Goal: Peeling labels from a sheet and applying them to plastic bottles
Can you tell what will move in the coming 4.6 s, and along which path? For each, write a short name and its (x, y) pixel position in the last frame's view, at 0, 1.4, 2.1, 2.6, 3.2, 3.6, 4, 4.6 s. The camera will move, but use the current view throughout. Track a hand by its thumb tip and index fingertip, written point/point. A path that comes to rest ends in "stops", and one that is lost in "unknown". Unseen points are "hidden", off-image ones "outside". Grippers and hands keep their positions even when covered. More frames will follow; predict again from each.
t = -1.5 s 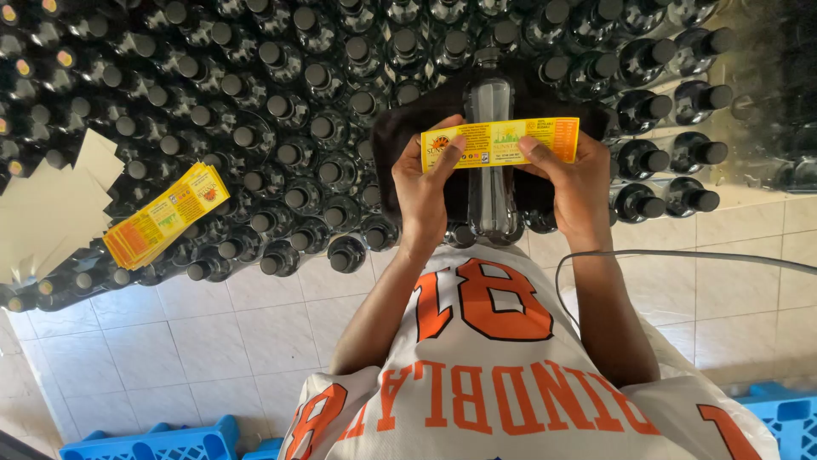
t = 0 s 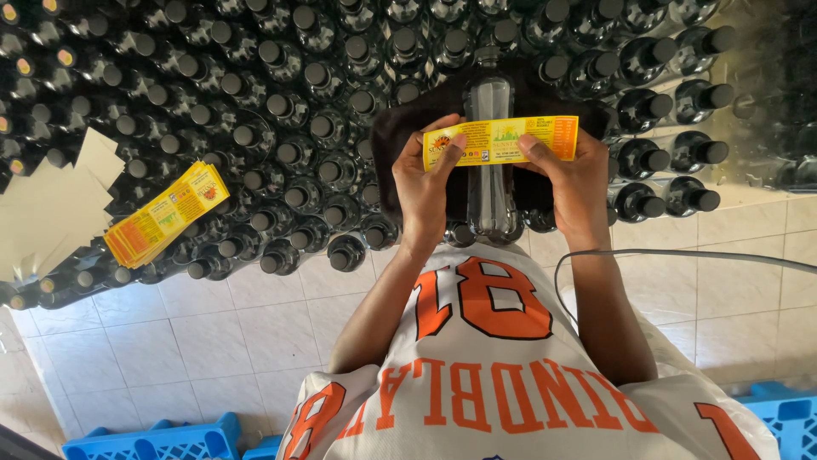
clear plastic bottle with black cap: (492, 151) (500, 139) (610, 133) (619, 104) (557, 158) (526, 169) (524, 161) (499, 176)
yellow printed label: (499, 142) (509, 142) (584, 181) (595, 177) (551, 208) (529, 216) (537, 210) (513, 188)
left hand: (464, 138)/(452, 140) (472, 134)/(463, 145) (547, 170)/(527, 154) (537, 206)/(529, 175) (509, 210)/(521, 153) (483, 201)/(498, 124) (480, 182)/(508, 121) (458, 130)/(499, 139)
right hand: (518, 139)/(530, 133) (523, 141)/(537, 133) (536, 221)/(573, 135) (522, 198)/(562, 146) (508, 200)/(574, 155) (493, 208)/(554, 155) (487, 217)/(543, 173) (502, 244)/(500, 184)

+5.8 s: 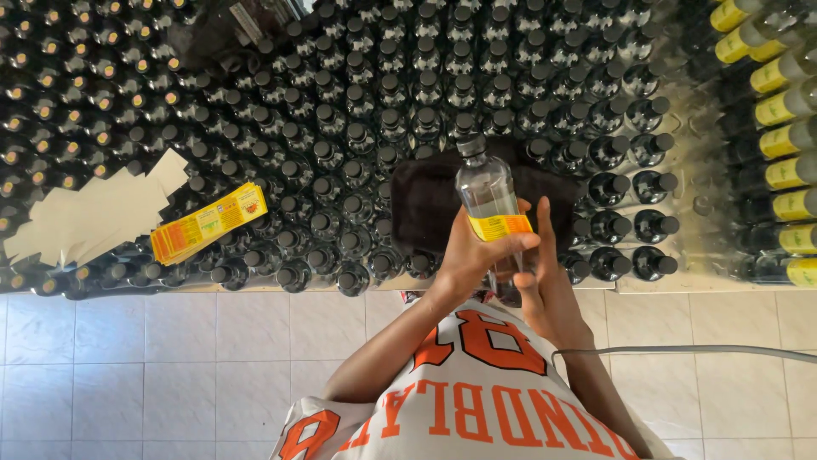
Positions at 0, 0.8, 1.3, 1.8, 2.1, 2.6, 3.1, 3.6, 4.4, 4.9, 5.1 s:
clear plastic bottle with black cap: (493, 220) (492, 218) (515, 210) (671, 246) (814, 262) (805, 87) (768, 66) (770, 61) hidden hidden hidden
yellow printed label: (499, 227) (500, 229) (518, 216) (640, 259) (755, 252) (790, 94) (755, 74) (756, 69) hidden hidden hidden
clear plastic bottle with black cap: hidden hidden hidden hidden hidden hidden hidden hidden outside (764, 99) (697, 176)
left hand: (546, 251)/(516, 205) (514, 197)/(496, 171) (568, 227)/(529, 196) (647, 283)/(662, 206) (724, 272)/(784, 205) (580, 204)/(532, 160) (569, 200)/(524, 165) (568, 199)/(525, 162) (568, 196)/(525, 159) (453, 182)/(460, 174) (421, 183)/(424, 173)
right hand: (515, 290)/(543, 198) (493, 302)/(575, 217) (516, 284)/(612, 219) (781, 280)/(814, 225) outside outside (782, 45)/(795, 46) (783, 39)/outside outside (797, 42)/(796, 40) (744, 109)/(742, 100)

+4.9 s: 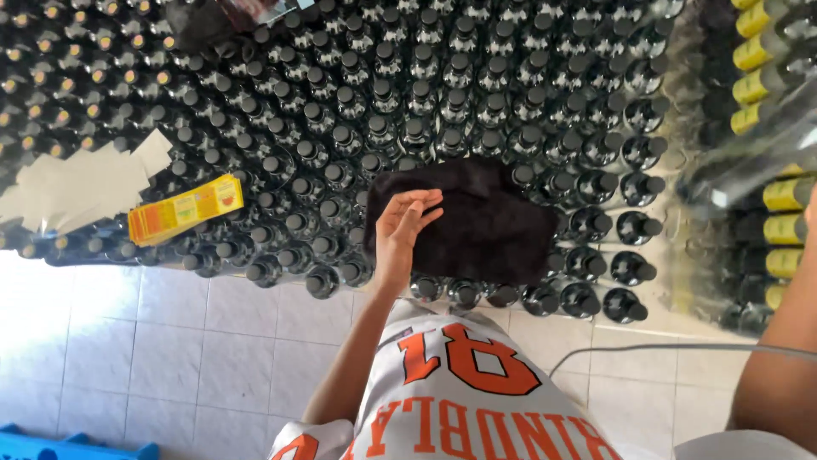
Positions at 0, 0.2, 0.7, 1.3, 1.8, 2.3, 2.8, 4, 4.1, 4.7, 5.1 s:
clear plastic bottle with black cap: (753, 156) (672, 227) (458, 233) (452, 225) stops
black cloth: (462, 224) (461, 225) (451, 230) (451, 230) (453, 230) (456, 230) (462, 226) (445, 227) (443, 225) (447, 225) (459, 224)
left hand: (418, 203)/(428, 194) (386, 199)/(390, 190) (382, 213)/(367, 194) (363, 199)/(364, 196) (383, 214)/(368, 192) (364, 194)/(377, 202) (403, 204)/(398, 220) (422, 212)/(429, 203) (439, 228)/(438, 230) (447, 198)/(444, 206) (385, 180)/(396, 181)
right hand: (797, 100)/(799, 97) (726, 166)/(729, 155) (448, 177)/(473, 160) (461, 174)/(476, 136) (427, 194)/(464, 141) (449, 180)/(467, 146) (501, 197)/(526, 172) (475, 252)/(485, 214) (456, 264)/(458, 238) (468, 196)/(474, 188) (489, 212)/(507, 198)

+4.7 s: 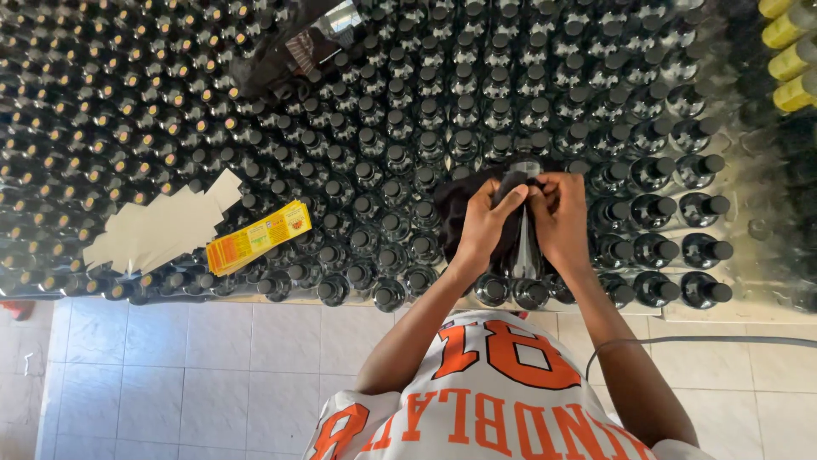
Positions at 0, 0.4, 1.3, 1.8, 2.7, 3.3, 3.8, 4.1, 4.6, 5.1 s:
yellow printed label: hidden hidden (256, 236) (330, 214) (568, 256) (577, 255) (581, 251) (584, 255) (608, 232) (600, 252)
left hand: (518, 191)/(514, 201) (449, 186)/(455, 187) (304, 236)/(296, 222) (334, 228)/(323, 223) (550, 249)/(546, 235) (559, 245)/(556, 234) (552, 246)/(550, 237) (553, 246)/(547, 234) (548, 252)/(534, 232) (570, 259)/(560, 239)
right hand: (537, 188)/(541, 180) (568, 197)/(580, 183) (618, 208)/(615, 200) (602, 212)/(604, 203) (550, 257)/(559, 234) (554, 253)/(563, 232) (557, 251)/(573, 229) (563, 257)/(578, 222) (663, 232)/(698, 216) (561, 258)/(587, 226)

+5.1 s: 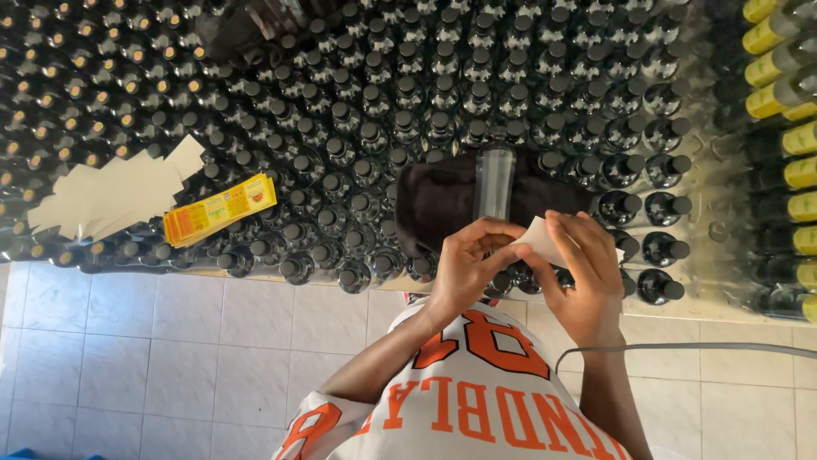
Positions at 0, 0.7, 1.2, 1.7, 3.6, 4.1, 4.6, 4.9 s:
yellow printed label: (562, 245) (545, 248) (498, 232) (553, 249) hidden hidden (445, 211) (493, 236)
white label backing paper: hidden hidden (490, 227) (519, 287) (61, 204) (70, 205) stops
left hand: (533, 251)/(525, 230) (523, 243)/(522, 227) (456, 201)/(448, 181) (509, 254)/(503, 241) (15, 190)/(49, 192) (87, 183)/(56, 170) (425, 265)/(421, 227) (477, 272)/(472, 228)
right hand: (524, 250)/(551, 219) (546, 248)/(556, 234) (548, 274)/(543, 265) (594, 261)/(601, 257) unknown

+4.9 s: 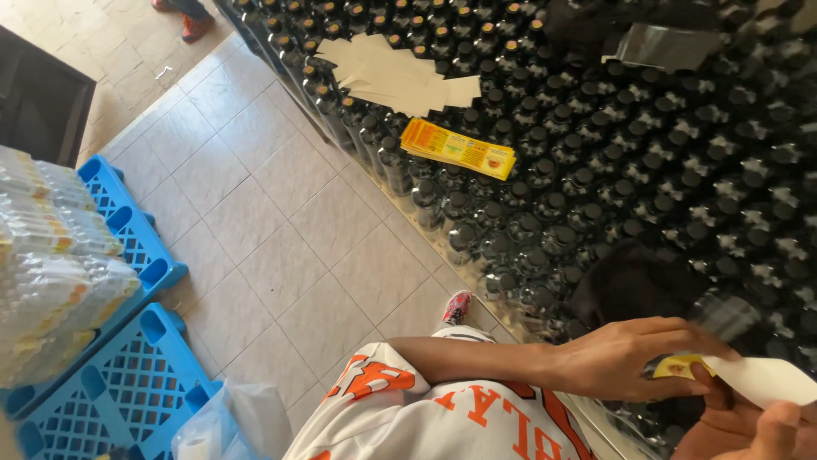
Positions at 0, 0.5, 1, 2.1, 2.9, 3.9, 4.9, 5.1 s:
yellow printed label: (747, 377) (780, 385) (740, 378) (721, 415) (728, 345) (727, 332) (722, 331) (719, 331)
left hand: (699, 391)/(732, 354) (744, 353)/(747, 346) (703, 347)/(706, 346) outside/(717, 458) (712, 314)/(700, 307) (705, 306)/(697, 295) stops
right hand: (783, 399)/(746, 364) (741, 444)/(731, 419) (726, 425)/(698, 398) (741, 434)/(746, 432) (743, 358)/(744, 365) (751, 343)/(751, 345) (748, 346)/(746, 345) (742, 348)/(741, 348)

